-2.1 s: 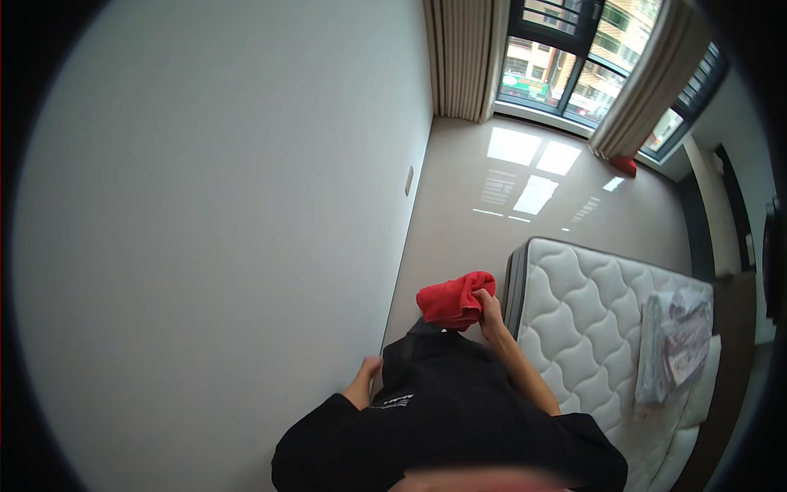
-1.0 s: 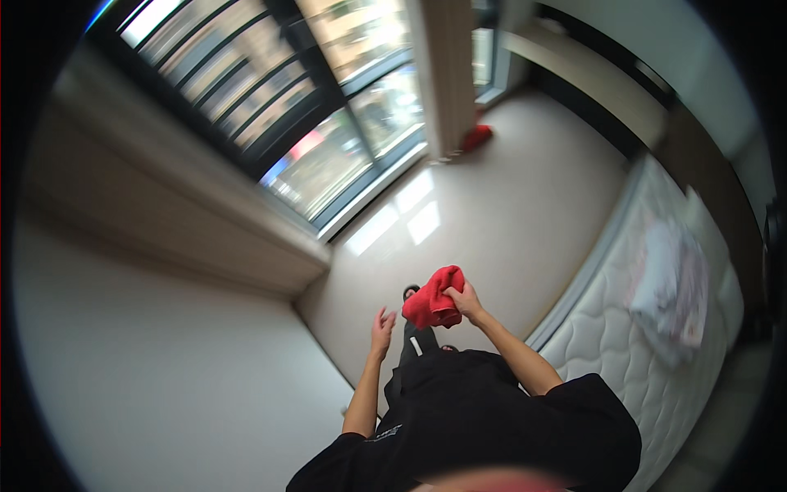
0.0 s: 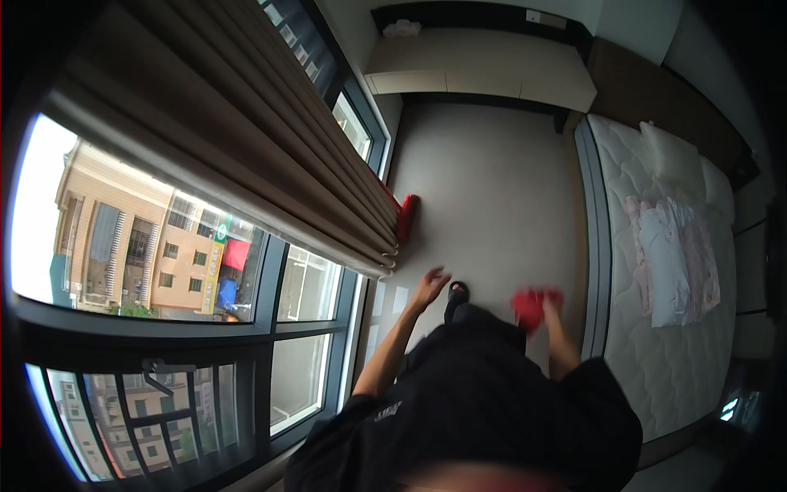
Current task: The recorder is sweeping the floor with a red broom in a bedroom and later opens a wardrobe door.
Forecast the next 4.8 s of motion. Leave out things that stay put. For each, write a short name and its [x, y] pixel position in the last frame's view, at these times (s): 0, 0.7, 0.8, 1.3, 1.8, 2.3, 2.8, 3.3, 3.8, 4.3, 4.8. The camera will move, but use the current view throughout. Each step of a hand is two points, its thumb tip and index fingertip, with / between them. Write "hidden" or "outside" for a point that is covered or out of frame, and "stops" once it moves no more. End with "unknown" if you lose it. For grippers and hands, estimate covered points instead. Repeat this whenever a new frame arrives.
red cloth: [532, 307] [565, 232] [569, 220] [585, 161] [496, 32] stops
red broom: [403, 212] [403, 212] [403, 212] [403, 212] [403, 212] [314, 179] [393, 143] [380, 202] [448, 252] [443, 230] [531, 166]
left hand: [451, 276]/[442, 267] [379, 252]/[375, 254] [386, 259]/[381, 263] [405, 196]/[404, 206] [448, 158]/[442, 166] [323, 109]/[306, 113] [376, 91]/[368, 90] [426, 195]/[422, 225] [432, 250]/[439, 248] [454, 194]/[452, 188] [532, 134]/[527, 136]
right hand: [544, 288]/[542, 289] [545, 289]/[546, 293] [547, 325]/[545, 330] [580, 115]/[571, 120] outside [460, 106]/[462, 108] [348, 72]/[345, 75] [266, 70]/[278, 67] [306, 359]/[313, 350] [447, 191]/[439, 198] [557, 133]/[552, 133]

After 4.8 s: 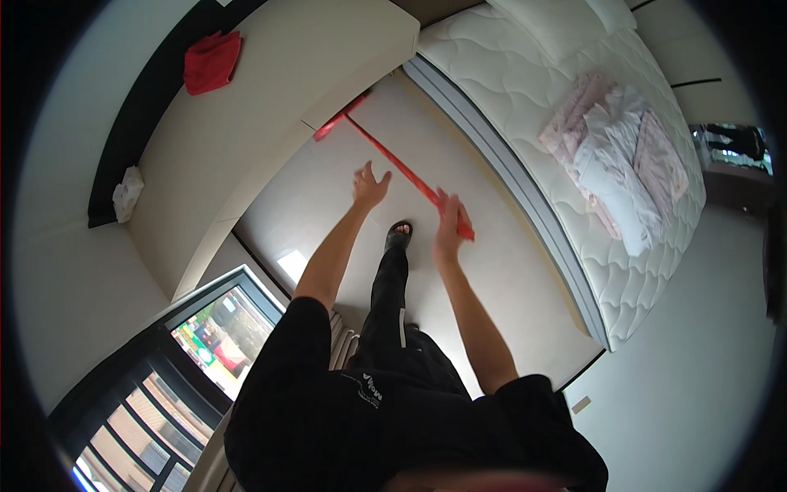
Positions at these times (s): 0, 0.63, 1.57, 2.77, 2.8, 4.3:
red broom: [403, 169] [448, 224] [406, 135] [431, 221] [418, 205] [468, 361]
left hand: [389, 169]/[381, 168] [445, 234]/[450, 220] [423, 135]/[410, 130] [459, 226]/[448, 212] [438, 211]/[431, 198] [471, 345]/[472, 346]
right hand: [447, 203]/[438, 202] [512, 289]/[506, 281] [429, 175]/[430, 178] [498, 308]/[493, 312] [473, 282]/[471, 287] [513, 459]/[519, 458]

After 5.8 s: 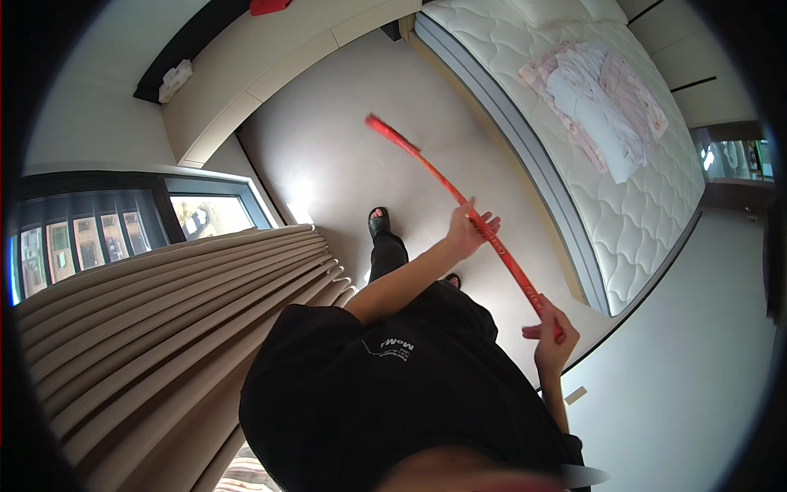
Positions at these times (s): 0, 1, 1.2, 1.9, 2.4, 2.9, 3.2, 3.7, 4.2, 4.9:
red broom: [473, 215] [414, 109] [424, 115] [446, 240] [369, 145] [335, 123] [387, 192] [464, 296] [307, 180] [349, 221]
left hand: [480, 210]/[482, 217] [372, 242]/[370, 243] [339, 286]/[335, 291] [450, 250]/[436, 246] [342, 305]/[336, 306] [365, 308]/[367, 312] [377, 319]/[378, 325] [378, 326]/[378, 324] [337, 227]/[343, 224] [386, 298]/[381, 297]
right hand: [541, 312]/[538, 300] [420, 150]/[416, 170] [432, 162]/[429, 183] [484, 341]/[488, 347] [394, 191]/[409, 208] [362, 152]/[365, 140] [428, 240]/[428, 223] [526, 370]/[527, 352] [349, 212]/[350, 199] [398, 252]/[397, 238]

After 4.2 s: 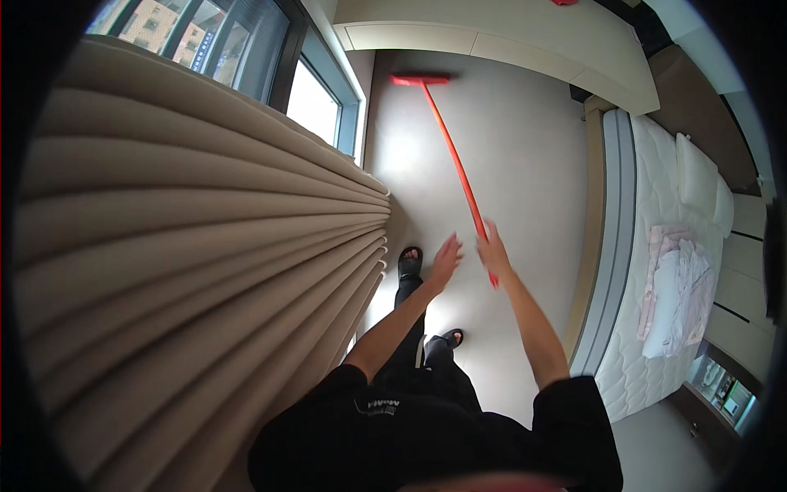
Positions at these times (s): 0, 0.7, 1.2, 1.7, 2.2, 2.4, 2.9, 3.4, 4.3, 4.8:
red broom: [459, 170] [469, 243] [487, 418] [481, 320] [414, 142] [427, 175] [489, 341] [547, 309] [541, 367] [512, 446]
left hand: [456, 241]/[455, 236] [436, 327]/[427, 319] [452, 389]/[444, 373] [387, 357]/[382, 348] [386, 346]/[385, 340] [384, 347]/[381, 341] [389, 373]/[385, 368] [403, 380]/[399, 374] [467, 386]/[463, 377] [444, 413]/[439, 403]
right hand: [477, 237]/[483, 223] [488, 304]/[493, 288] [491, 469]/[496, 458] [490, 387]/[498, 372] [417, 179]/[420, 179] [439, 226]/[445, 213] [503, 410]/[499, 416] [526, 374]/[523, 379] [510, 419]/[522, 409] [499, 485]/[494, 484]

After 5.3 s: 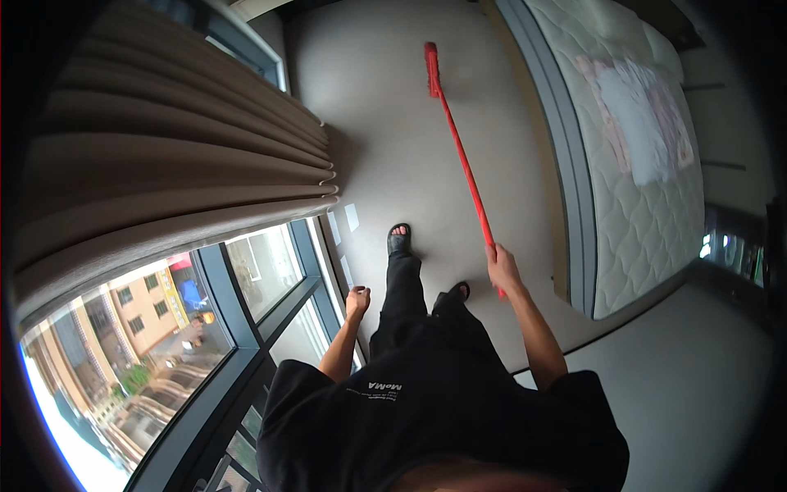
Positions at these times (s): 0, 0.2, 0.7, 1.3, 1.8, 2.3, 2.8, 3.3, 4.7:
red broom: [466, 170] [415, 125] [396, 161] [498, 342] [483, 262] [495, 225] [515, 374] [543, 372] [502, 357]
left hand: [367, 288]/[362, 287] [363, 299]/[360, 300] [399, 317]/[396, 315] [406, 360]/[399, 358] [385, 322]/[382, 317] [406, 320]/[399, 314] [446, 350]/[438, 345] [423, 342]/[416, 334] [429, 386]/[423, 383]
right hand: [486, 247]/[489, 255] [445, 186]/[450, 185] [439, 224]/[439, 200] [539, 422]/[542, 405] [512, 355]/[519, 337] [506, 292]/[511, 279] [511, 435]/[507, 429] [540, 428]/[549, 415] [534, 405]/[536, 397]

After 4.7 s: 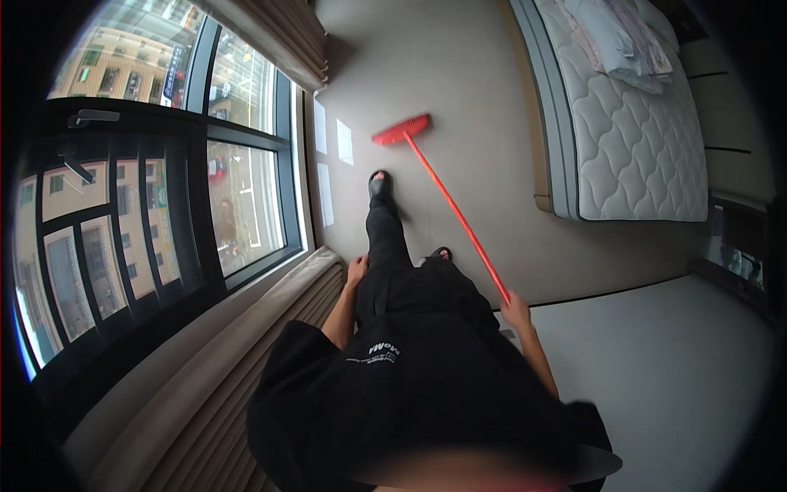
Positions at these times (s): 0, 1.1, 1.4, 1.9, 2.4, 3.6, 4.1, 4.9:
red broom: [459, 215] [476, 159] [489, 164] [483, 266] [484, 184] [441, 162] [519, 266] [358, 28]
left hand: [368, 254]/[364, 257] [340, 240]/[337, 240] [357, 230]/[349, 227] [363, 258]/[356, 254] [356, 223]/[352, 221] [352, 238]/[347, 234] [533, 272]/[543, 261] [393, 46]/[380, 44]
right hand: [503, 300]/[507, 291] [477, 231]/[470, 248] [493, 216]/[479, 227] [497, 341]/[485, 353] [497, 263]/[507, 255] [475, 225]/[480, 210] [589, 308]/[590, 302] [363, 58]/[367, 57]

